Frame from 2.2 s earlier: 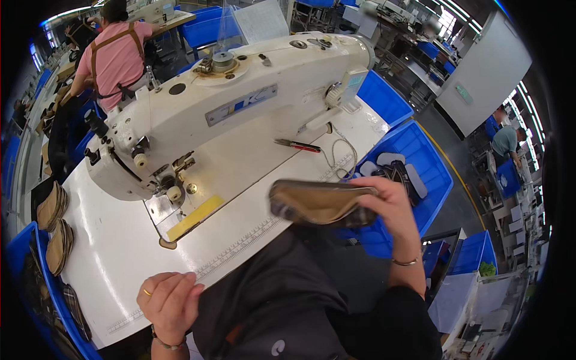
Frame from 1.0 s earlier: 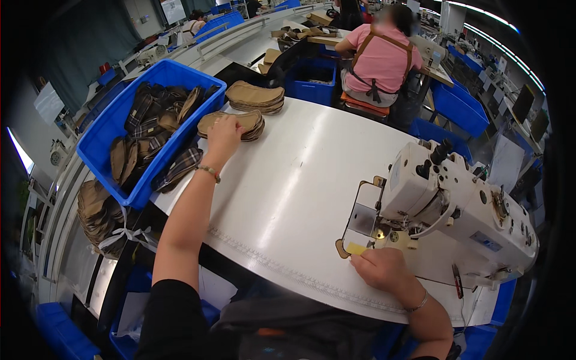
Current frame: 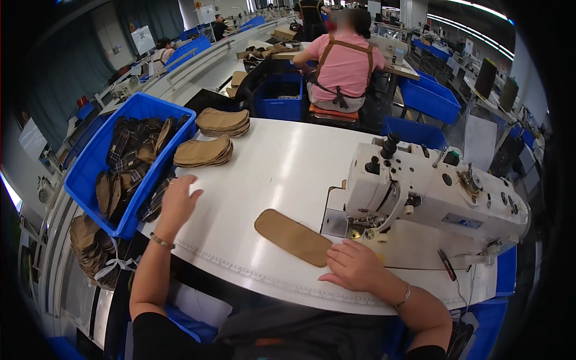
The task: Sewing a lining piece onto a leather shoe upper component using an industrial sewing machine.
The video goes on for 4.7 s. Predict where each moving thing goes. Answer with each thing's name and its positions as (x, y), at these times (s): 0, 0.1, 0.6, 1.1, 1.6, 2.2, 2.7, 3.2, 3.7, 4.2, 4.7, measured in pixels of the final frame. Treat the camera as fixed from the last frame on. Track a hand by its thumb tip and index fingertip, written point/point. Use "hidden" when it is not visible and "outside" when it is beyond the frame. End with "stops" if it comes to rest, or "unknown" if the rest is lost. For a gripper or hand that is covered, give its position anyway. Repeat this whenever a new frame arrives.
dark plaid upper piece: (157, 199) (165, 187) (167, 187) (206, 210) (293, 288) (307, 319) (322, 306) (313, 302) (311, 303) (315, 304) (309, 314)
left hand: (199, 191)/(194, 180) (170, 193)/(161, 178) (174, 196)/(163, 179) (202, 190)/(199, 182) (264, 285)/(261, 271) (313, 316)/(302, 327) (307, 293)/(304, 313) (289, 272)/(282, 296) (318, 308)/(309, 297) (322, 315)/(321, 309) (310, 327)/(318, 318)
right hand: (323, 281)/(327, 258) (319, 280)/(325, 258) (324, 277)/(331, 258) (324, 282)/(328, 266) (331, 285)/(323, 280) (325, 318)/(321, 308) (327, 311)/(321, 303) (325, 308)/(318, 300) (326, 302)/(324, 302) (327, 301)/(326, 300) (319, 308)/(320, 308)

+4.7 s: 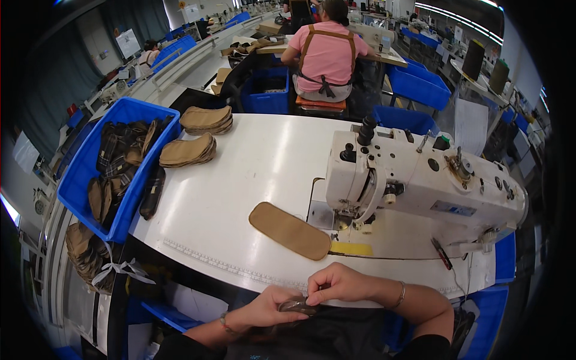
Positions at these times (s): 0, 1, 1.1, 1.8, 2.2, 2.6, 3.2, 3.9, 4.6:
dark plaid upper piece: (298, 307) (282, 273) (293, 235) (282, 221) (283, 222) (280, 229) (281, 230) (280, 232) (285, 220)
left hand: (302, 320)/(309, 311) (306, 267)/(305, 256) (326, 240)/(323, 233) (325, 222)/(325, 220) (326, 224)/(327, 222) (324, 225)/(324, 221) (323, 222)/(323, 218) (323, 220)/(324, 216) (327, 210)/(331, 204)
right hand: (309, 300)/(311, 301) (312, 267)/(312, 250) (315, 271)/(315, 252) (327, 258)/(328, 249) (329, 248)/(327, 238) (334, 254)/(329, 244) (334, 254)/(330, 244) (337, 253)/(331, 241) (345, 248)/(338, 231)

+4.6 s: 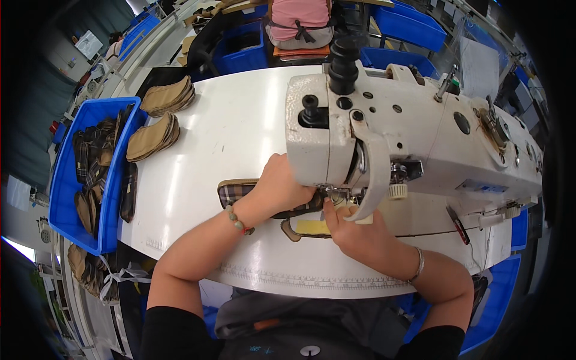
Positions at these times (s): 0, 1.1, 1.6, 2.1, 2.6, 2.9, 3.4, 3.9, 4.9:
left hand: (317, 180)/(321, 171) (314, 176)/(324, 163) (313, 199)/(320, 186) (317, 192)/(314, 187) (320, 188)/(318, 183) (317, 197)/(325, 191) (319, 193)/(324, 188) (324, 188)/(318, 182) (314, 195)/(313, 181)
right hand: (344, 223)/(333, 203) (342, 216)/(332, 199) (331, 202)/(335, 198) (343, 206)/(337, 198) (338, 206)/(335, 202) (339, 203)/(337, 203) (340, 205)/(337, 204) (340, 207)/(330, 198) (345, 223)/(331, 202)

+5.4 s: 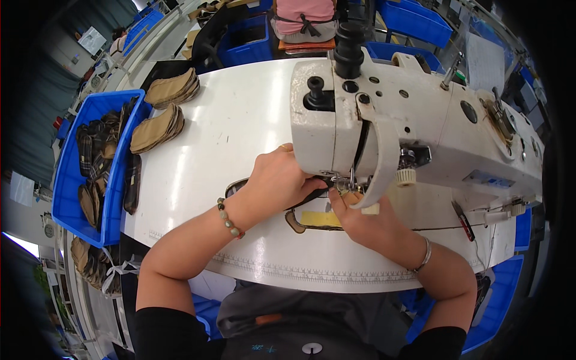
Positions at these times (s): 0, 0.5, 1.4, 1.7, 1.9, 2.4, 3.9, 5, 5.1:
dark plaid upper piece: (274, 193) (282, 217) (291, 229) (293, 234) (296, 237) (302, 235) (304, 221) (314, 199) (315, 196)
left hand: (319, 182)/(318, 170) (322, 181)/(321, 169) (317, 185)/(316, 168) (307, 200)/(320, 188) (305, 207)/(322, 194) (294, 201)/(314, 190) (292, 255)/(317, 232) (305, 215)/(321, 195) (301, 212)/(318, 196)
right hand: (344, 210)/(333, 191) (341, 213)/(329, 201) (324, 240)/(328, 237) (325, 248)/(328, 238) (327, 248)/(330, 239) (335, 240)/(339, 236) (320, 267)/(329, 264) (328, 229)/(340, 225) (328, 232)/(339, 223)

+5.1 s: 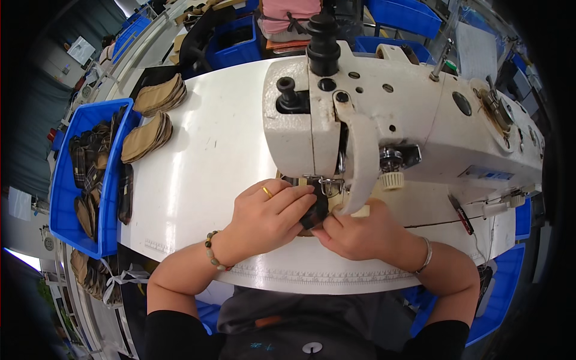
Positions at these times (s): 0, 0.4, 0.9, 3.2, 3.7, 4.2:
dark plaid upper piece: (307, 198) (306, 195) (305, 193) (303, 188) (300, 189) (298, 186)
left hand: (293, 215)/(309, 198) (290, 208)/(305, 196) (303, 228)/(317, 206) unknown
right hand: (322, 233)/(333, 223) (338, 216)/(331, 205) (335, 219)/(332, 210) (330, 225)/(316, 202) (328, 225)/(316, 202) (327, 224)/(320, 208)

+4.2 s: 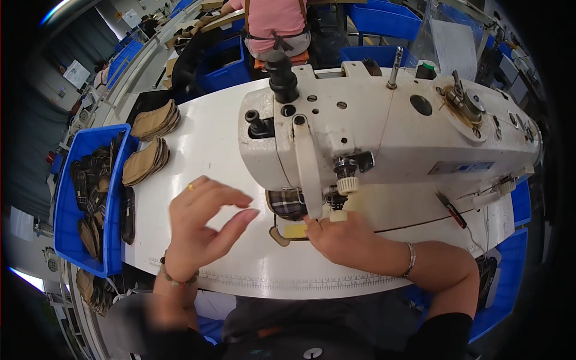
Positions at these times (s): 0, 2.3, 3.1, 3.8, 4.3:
right hand: (318, 233)/(309, 219) (322, 238)/(309, 219) (317, 237)/(316, 233) (317, 237)/(315, 228) (312, 212)/(315, 211)

